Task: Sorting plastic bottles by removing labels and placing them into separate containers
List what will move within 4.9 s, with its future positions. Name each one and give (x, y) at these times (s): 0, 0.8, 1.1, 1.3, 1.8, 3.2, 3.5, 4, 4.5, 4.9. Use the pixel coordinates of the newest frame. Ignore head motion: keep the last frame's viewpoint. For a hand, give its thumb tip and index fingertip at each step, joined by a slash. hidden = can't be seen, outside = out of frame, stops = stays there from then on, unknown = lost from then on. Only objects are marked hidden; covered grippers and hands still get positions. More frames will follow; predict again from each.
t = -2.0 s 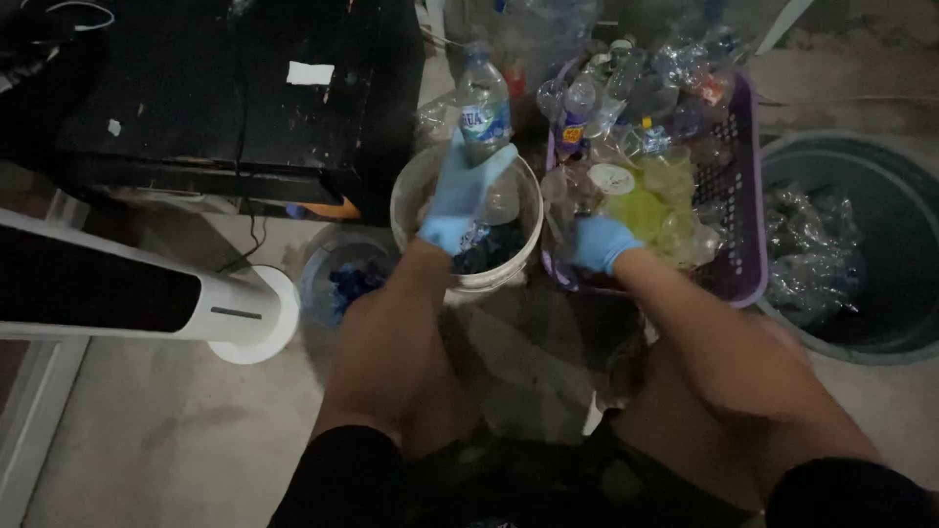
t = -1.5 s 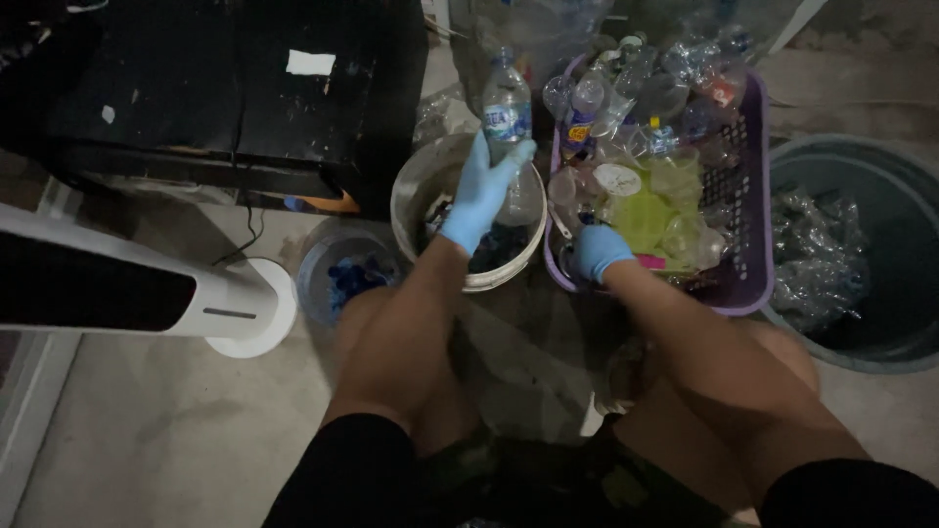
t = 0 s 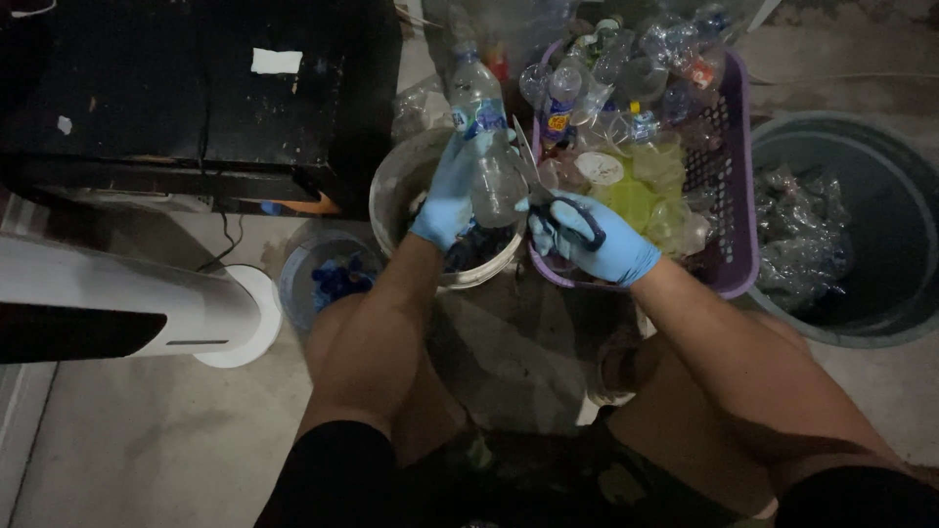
clear plastic Aqua water bottle: (486, 142) (483, 135) (480, 136) (475, 133) (482, 140) (539, 172) (546, 164) (544, 168) stops
dark-handled scissors: (543, 195) (548, 201) (550, 198) (579, 188) (560, 215) hidden hidden hidden hidden hidden
blue Aqua bottle label: (478, 117) (479, 119) (475, 116) (473, 114) (479, 118) (541, 155) (548, 141) (545, 150) stops
left hand: (487, 139)/(480, 116) (495, 145)/(476, 114) (492, 137)/(473, 105) (485, 133)/(482, 113) (491, 139)/(486, 115) (535, 165)/(537, 144) (547, 177)/(534, 151) (533, 175)/(529, 166) (539, 178)/(525, 167) (526, 168)/(522, 169)
right hand: (553, 205)/(539, 211) (539, 211)/(547, 222) (544, 209)/(550, 216) (562, 199)/(569, 189) (571, 232)/(576, 228) (547, 180)/(545, 149) (542, 173)/(554, 145) (543, 182)/(563, 139) (541, 182)/(562, 141) (543, 183)/(554, 144)

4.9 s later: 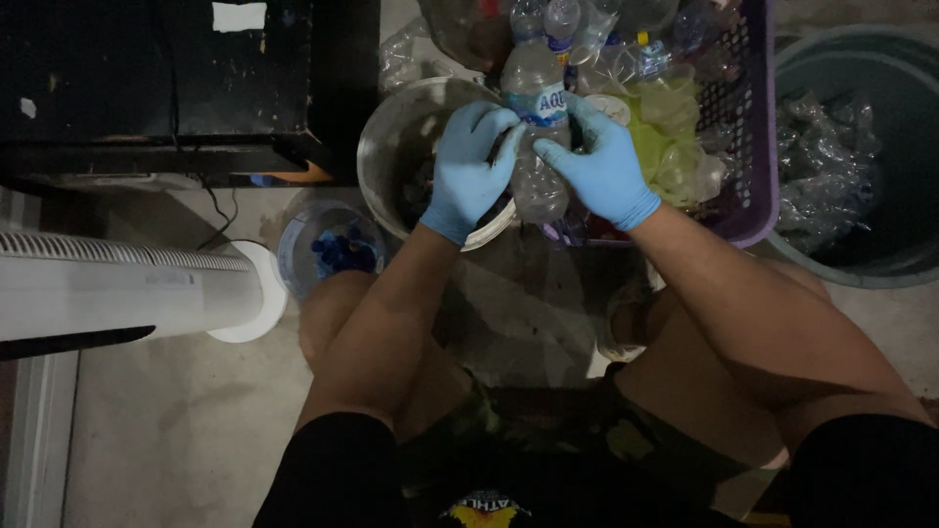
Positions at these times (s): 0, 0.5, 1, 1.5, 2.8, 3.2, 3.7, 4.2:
blue Aqua bottle label: (538, 107) (541, 112) (545, 108) (541, 109) (518, 108) (503, 117) (496, 109) (496, 105)
left hand: (519, 125)/(514, 127) (524, 132)/(527, 121) (546, 142)/(534, 123) (524, 133)/(519, 126) (498, 121)/(505, 118) (491, 106)/(488, 109) (496, 108)/(487, 110) (505, 110)/(488, 108)
right hand: (539, 141)/(549, 94) (548, 139)/(542, 104) (554, 127)/(549, 102) (548, 129)/(542, 106) (524, 164)/(552, 95) (529, 166)/(554, 94) (527, 156)/(549, 89) (533, 150)/(538, 99)

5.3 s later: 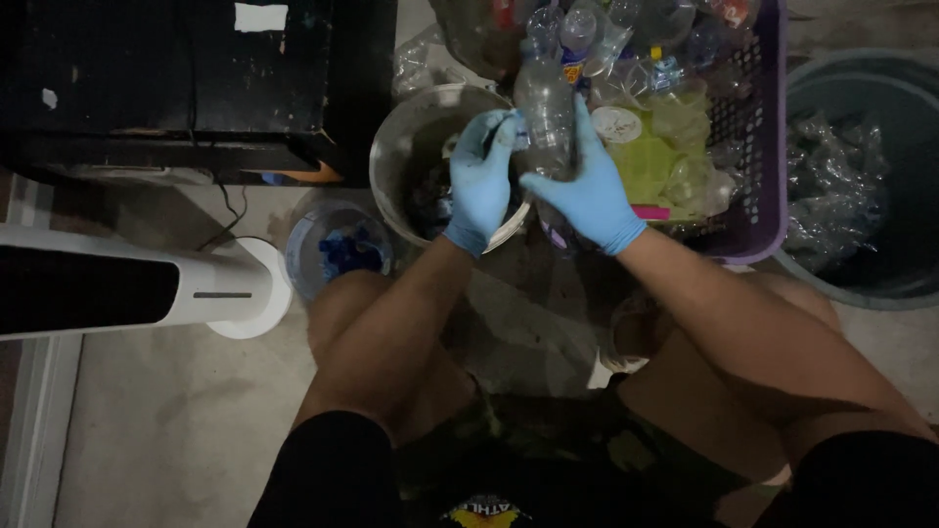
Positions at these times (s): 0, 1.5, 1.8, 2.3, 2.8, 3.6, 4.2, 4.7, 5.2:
clear plastic Aqua water bottle: (547, 139) (547, 137) (545, 134) (547, 134) (547, 140) (553, 146) (554, 148) (574, 127) (554, 144)
blue Aqua bottle label: (518, 131) (509, 119) (513, 125) (512, 128) (511, 131) (515, 140) (510, 136) (481, 123) (462, 178)
left hand: (508, 125)/(510, 117) (497, 120)/(493, 105) (501, 120)/(509, 113) (503, 120)/(510, 116) (503, 120)/(503, 117) (517, 124)/(514, 116) (519, 126)/(511, 117) (493, 128)/(499, 122) (474, 192)/(459, 186)
right hand: (522, 177)/(580, 92) (544, 172)/(571, 92) (542, 172)/(571, 90) (547, 169)/(567, 91) (537, 171)/(556, 103) (540, 178)/(541, 141) (542, 183)/(540, 150) (573, 155)/(569, 132) (536, 175)/(546, 138)

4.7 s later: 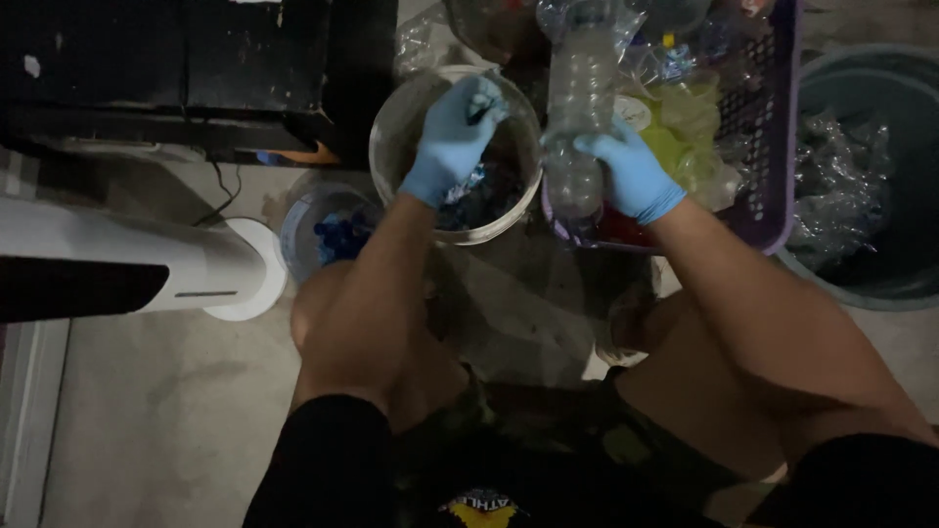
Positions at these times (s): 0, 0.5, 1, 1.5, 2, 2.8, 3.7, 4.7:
clear plastic Aqua water bottle: (580, 114) (558, 131) (554, 150) (548, 168) (548, 154) (536, 122) (534, 139) (529, 134)
blue Aqua bottle label: (484, 107) (462, 163) hidden hidden hidden hidden hidden hidden
left hand: (497, 113)/(503, 106) (474, 178)/(459, 172) (473, 86)/(551, 85) (518, 85)/(571, 72) (545, 101)/(559, 63) (551, 98)/(535, 67) (554, 64)/(550, 77) (535, 96)/(524, 97)
right hand: (578, 143)/(574, 120) (539, 163)/(551, 125) (564, 171)/(512, 163) (569, 183)/(513, 185) (546, 186)/(533, 187) (524, 154)/(538, 148) (510, 165)/(515, 168) (539, 164)/(544, 157)

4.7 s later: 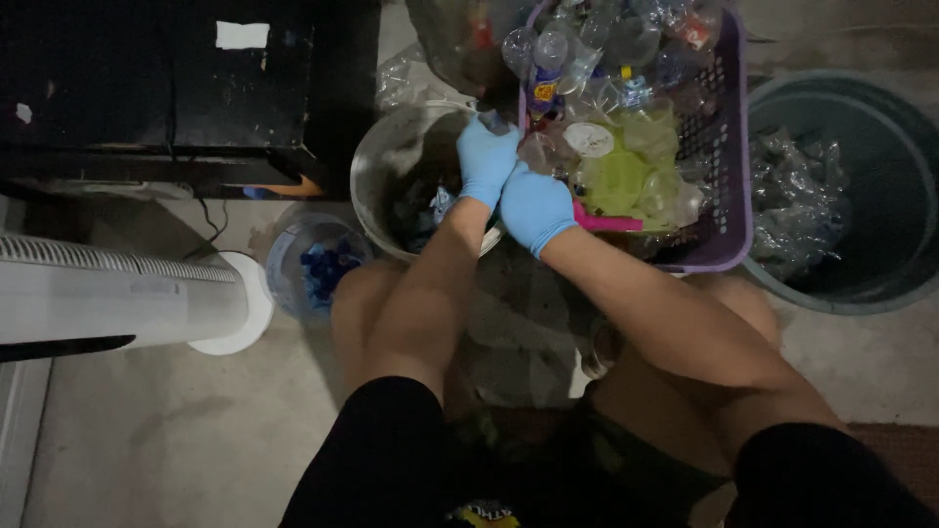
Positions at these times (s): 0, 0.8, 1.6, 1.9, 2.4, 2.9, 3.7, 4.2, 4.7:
clear plastic Aqua water bottle: (508, 158) (662, 108) (922, 217) (860, 271) (817, 253) hidden hidden hidden hidden
left hand: (512, 124)/(501, 125) (543, 129)/(522, 106) (507, 144)/(481, 119) (527, 137)/(489, 114) (531, 139)/(494, 117) (511, 143)/(477, 119) (527, 143)/(486, 116) (528, 152)/(486, 120) (544, 149)/(520, 117)
right hand: (518, 186)/(522, 179) (639, 116)/(636, 103) (895, 216)/(882, 225) (866, 267)/(849, 280) (790, 275)/(791, 272) (795, 233)/(788, 238) (621, 49)/(648, 6) (619, 27)/(633, 10) outside

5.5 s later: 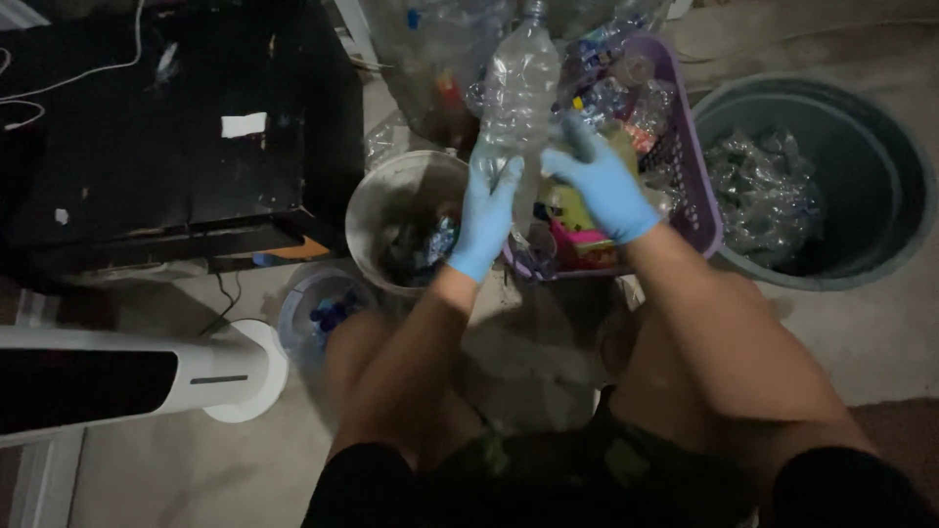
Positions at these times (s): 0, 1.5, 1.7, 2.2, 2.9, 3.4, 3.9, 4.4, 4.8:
clear unlabeled plastic bottle: (519, 106) (512, 161) (493, 150) (519, 174) (514, 189) (504, 191) (498, 187) (493, 184) (496, 164)
left hand: (524, 157)/(495, 131) (517, 118)/(505, 110) (497, 111)/(484, 105) (549, 144)/(512, 111) (532, 129)/(515, 116) (491, 129)/(489, 124) (485, 136)/(473, 138) (478, 129)/(468, 136) (434, 118)/(470, 98)
right hand: (525, 156)/(560, 113) (504, 188)/(509, 182) (497, 203)/(499, 171) (512, 217)/(508, 196) (504, 238)/(493, 223) (495, 228)/(489, 212) (480, 217)/(490, 198) (483, 212)/(504, 182) (499, 193)/(491, 206)

